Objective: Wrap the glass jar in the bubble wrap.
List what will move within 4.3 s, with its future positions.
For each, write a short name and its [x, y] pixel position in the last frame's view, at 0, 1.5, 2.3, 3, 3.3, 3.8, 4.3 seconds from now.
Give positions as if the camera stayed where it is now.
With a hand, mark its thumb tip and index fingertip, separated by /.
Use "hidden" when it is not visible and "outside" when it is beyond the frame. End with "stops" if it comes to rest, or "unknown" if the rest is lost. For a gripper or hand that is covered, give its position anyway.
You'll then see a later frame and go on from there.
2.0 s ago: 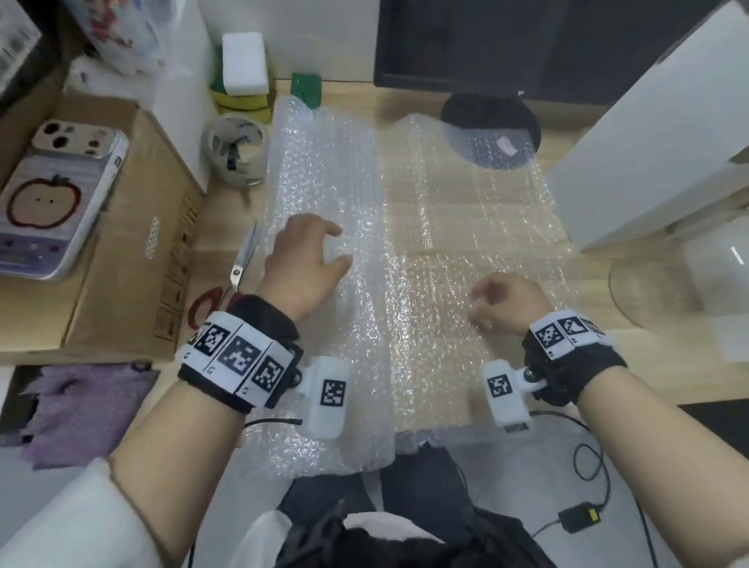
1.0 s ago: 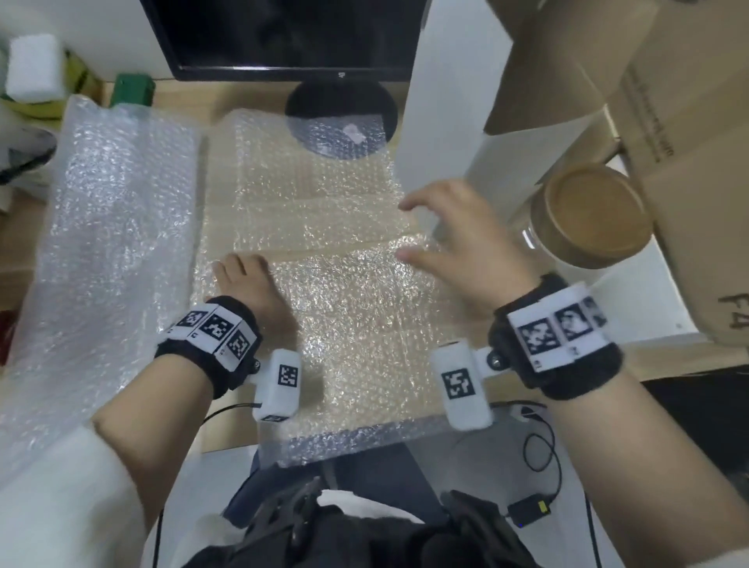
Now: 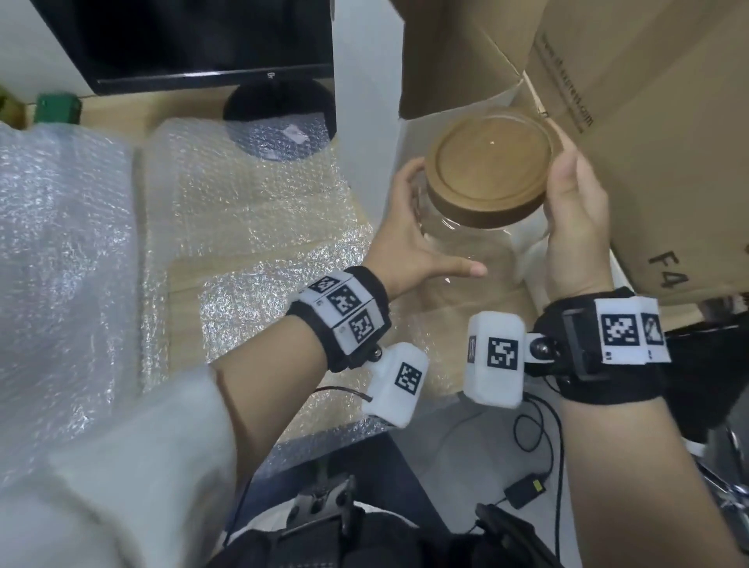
cut bubble wrap sheet: [316, 369] [316, 369] [316, 369] [313, 363] [306, 368] [215, 387] [171, 397]
glass jar with wooden lid: [480, 217] [356, 308] [360, 309] [358, 329] [339, 332] [282, 336] [273, 338]
left hand: [486, 274]/[428, 168] [337, 265]/[312, 269] [347, 268]/[308, 270] [323, 304]/[310, 298] [283, 313]/[289, 313] [188, 327]/[193, 328] [181, 322]/[178, 310]
right hand: [556, 140]/[536, 127] [371, 295]/[373, 261] [371, 292]/[365, 261] [384, 327]/[393, 331] [373, 309]/[378, 321] [261, 313]/[250, 331] [231, 307]/[219, 301]

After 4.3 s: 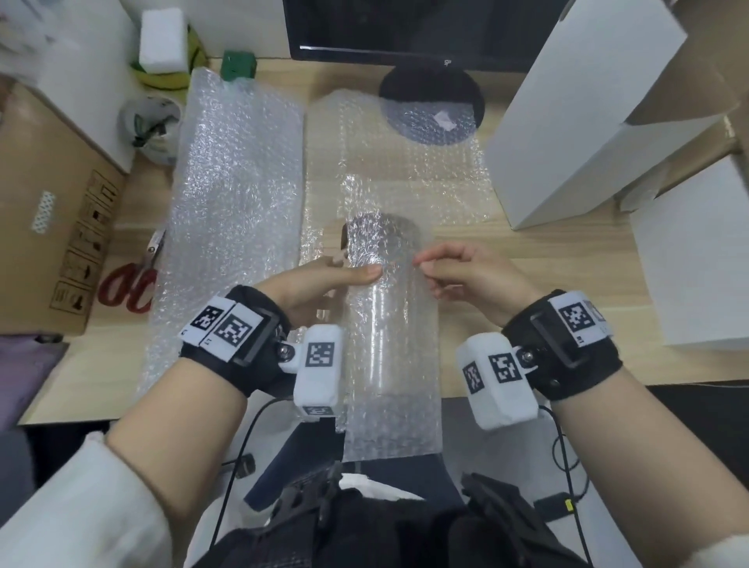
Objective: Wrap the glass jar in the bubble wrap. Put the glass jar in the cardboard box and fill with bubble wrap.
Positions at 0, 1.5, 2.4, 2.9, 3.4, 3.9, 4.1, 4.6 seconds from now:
cut bubble wrap sheet: [392, 334] [512, 216] outside outside outside outside [741, 59] [717, 94]
glass jar with wooden lid: [389, 307] [499, 206] outside outside outside [708, 59] [675, 101] [664, 119]
white cardboard box: [597, 123] [597, 123] [615, 144] [628, 159] [670, 157] stops
left hand: [385, 274]/[346, 264] [412, 111]/[480, 141] unknown
right hand: [419, 269]/[410, 262] [634, 157]/[547, 147] unknown

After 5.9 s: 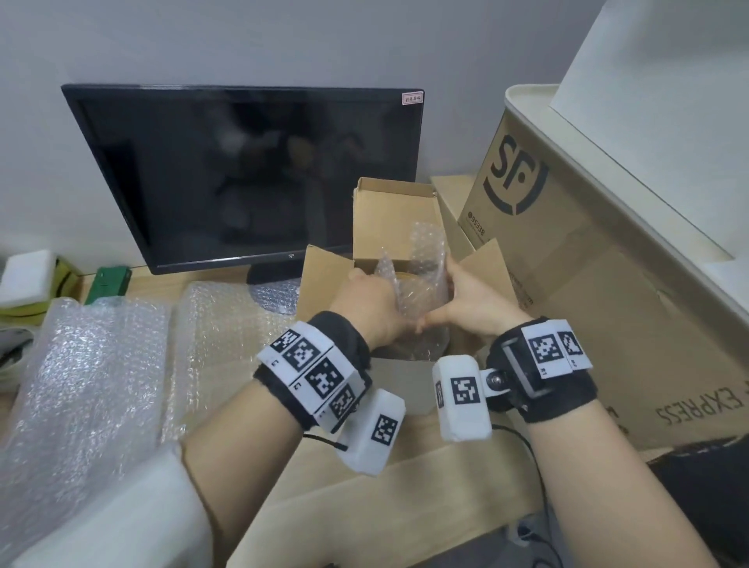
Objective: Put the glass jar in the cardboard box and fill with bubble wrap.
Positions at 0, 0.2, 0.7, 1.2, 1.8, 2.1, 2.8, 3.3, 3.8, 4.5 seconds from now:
cut bubble wrap sheet: [418, 293] [414, 288] [408, 290] [417, 290] [410, 288] [419, 295] [399, 320] [372, 314] [348, 293] [352, 292]
glass jar with wooden lid: [415, 314] [414, 309] [413, 313] [419, 314] [410, 313] [417, 315] [402, 331] [374, 320] [349, 298] [353, 297]
bubble wrap scrap: hidden hidden hidden hidden hidden hidden hidden hidden [424, 303] [445, 209]
left hand: [427, 325]/[401, 306] [423, 346]/[386, 287] [388, 331]/[404, 305] [402, 315]/[390, 296] [412, 285]/[401, 279] [405, 279]/[397, 277] [387, 313]/[401, 270] [369, 318]/[353, 271] [344, 324]/[331, 257] [343, 329]/[331, 262]
right hand: [415, 330]/[422, 264] [418, 327]/[405, 271] [413, 304]/[398, 274] [406, 306]/[427, 259] [408, 304]/[409, 270] [420, 278]/[422, 267] [401, 298]/[389, 303] [464, 254]/[461, 238] [424, 346]/[413, 314] [479, 216]/[487, 215]

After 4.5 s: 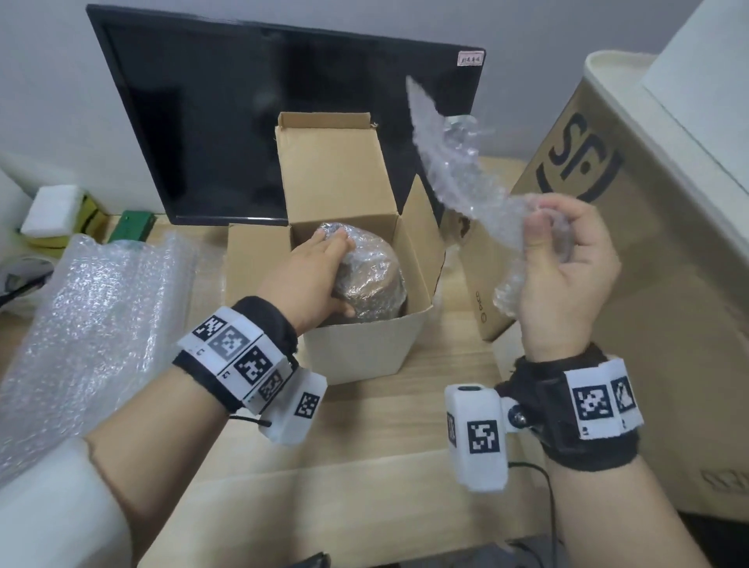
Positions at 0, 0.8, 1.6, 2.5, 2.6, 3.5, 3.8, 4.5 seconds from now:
bubble wrap scrap: [486, 193] [369, 292] [390, 311] [411, 315] stops
bubble wrap scrap: hidden hidden hidden hidden hidden [472, 268] [412, 185] [324, 312]
left hand: [351, 312]/[349, 237] [349, 293]/[353, 237] [351, 301]/[354, 241] [375, 295]/[358, 256] [375, 293]/[359, 254] [370, 296]/[357, 247] [373, 296]/[354, 256] [344, 266]/[356, 250]
right hand: [526, 207]/[537, 206] [336, 292]/[373, 290] [396, 325]/[396, 327] [453, 189]/[444, 207] [448, 228]/[437, 232] [470, 272]/[479, 256] [456, 192]/[478, 157] [307, 324]/[326, 342]

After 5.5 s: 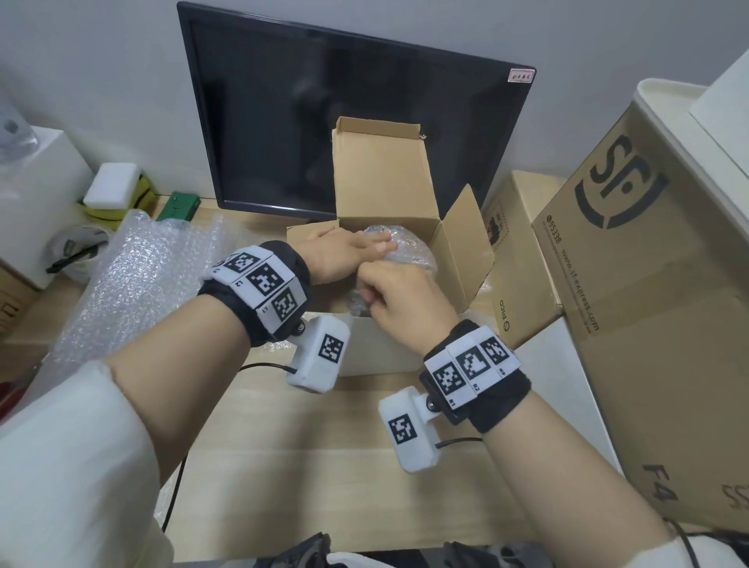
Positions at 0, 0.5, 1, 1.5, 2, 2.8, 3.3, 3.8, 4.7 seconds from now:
cut bubble wrap sheet: [404, 253] [401, 255] [405, 272] [405, 270] [391, 283] [386, 256] [404, 272] [406, 275] [410, 277]
glass jar with wooden lid: [405, 258] [401, 260] [407, 277] [406, 276] [390, 285] [385, 257] [406, 276] [407, 279] [412, 282]
bubble wrap scrap: hidden hidden hidden [538, 170] [350, 221] hidden hidden hidden hidden
bubble wrap scrap: hidden hidden hidden hidden hidden hidden hidden [477, 268] [424, 152]
left hand: [397, 248]/[398, 247] [396, 262]/[396, 248] [418, 290]/[395, 248] [403, 311]/[403, 238] [392, 289]/[403, 261] [393, 290]/[409, 262] [386, 304]/[405, 241] [384, 306]/[403, 250] [392, 308]/[411, 253]
right hand: [372, 295]/[364, 299] [365, 294]/[373, 314] [475, 359]/[454, 330] [550, 201]/[570, 179] [346, 236]/[345, 233] [316, 214]/[347, 248] [502, 130]/[490, 149] [460, 309]/[454, 298] [429, 181]/[420, 131]

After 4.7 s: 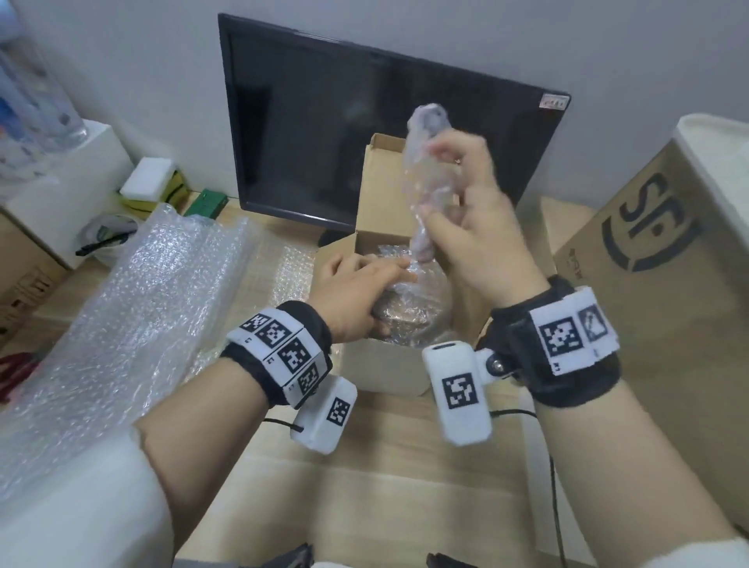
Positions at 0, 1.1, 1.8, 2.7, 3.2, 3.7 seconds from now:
cut bubble wrap sheet: [412, 299] [408, 294] [389, 291] hidden hidden hidden
glass jar with wooden lid: [412, 305] [407, 301] [389, 301] hidden hidden hidden
bubble wrap scrap: [427, 176] [442, 264] hidden hidden hidden hidden
left hand: [389, 329]/[416, 274] [389, 323]/[413, 270] [394, 280]/[355, 242] [415, 318]/[422, 290] [400, 315]/[355, 261] [382, 334]/[388, 289]
right hand: [431, 206]/[423, 155] [450, 302]/[439, 259] [432, 288]/[422, 281] [431, 235]/[474, 203] [456, 330]/[433, 283] [435, 330]/[419, 293]

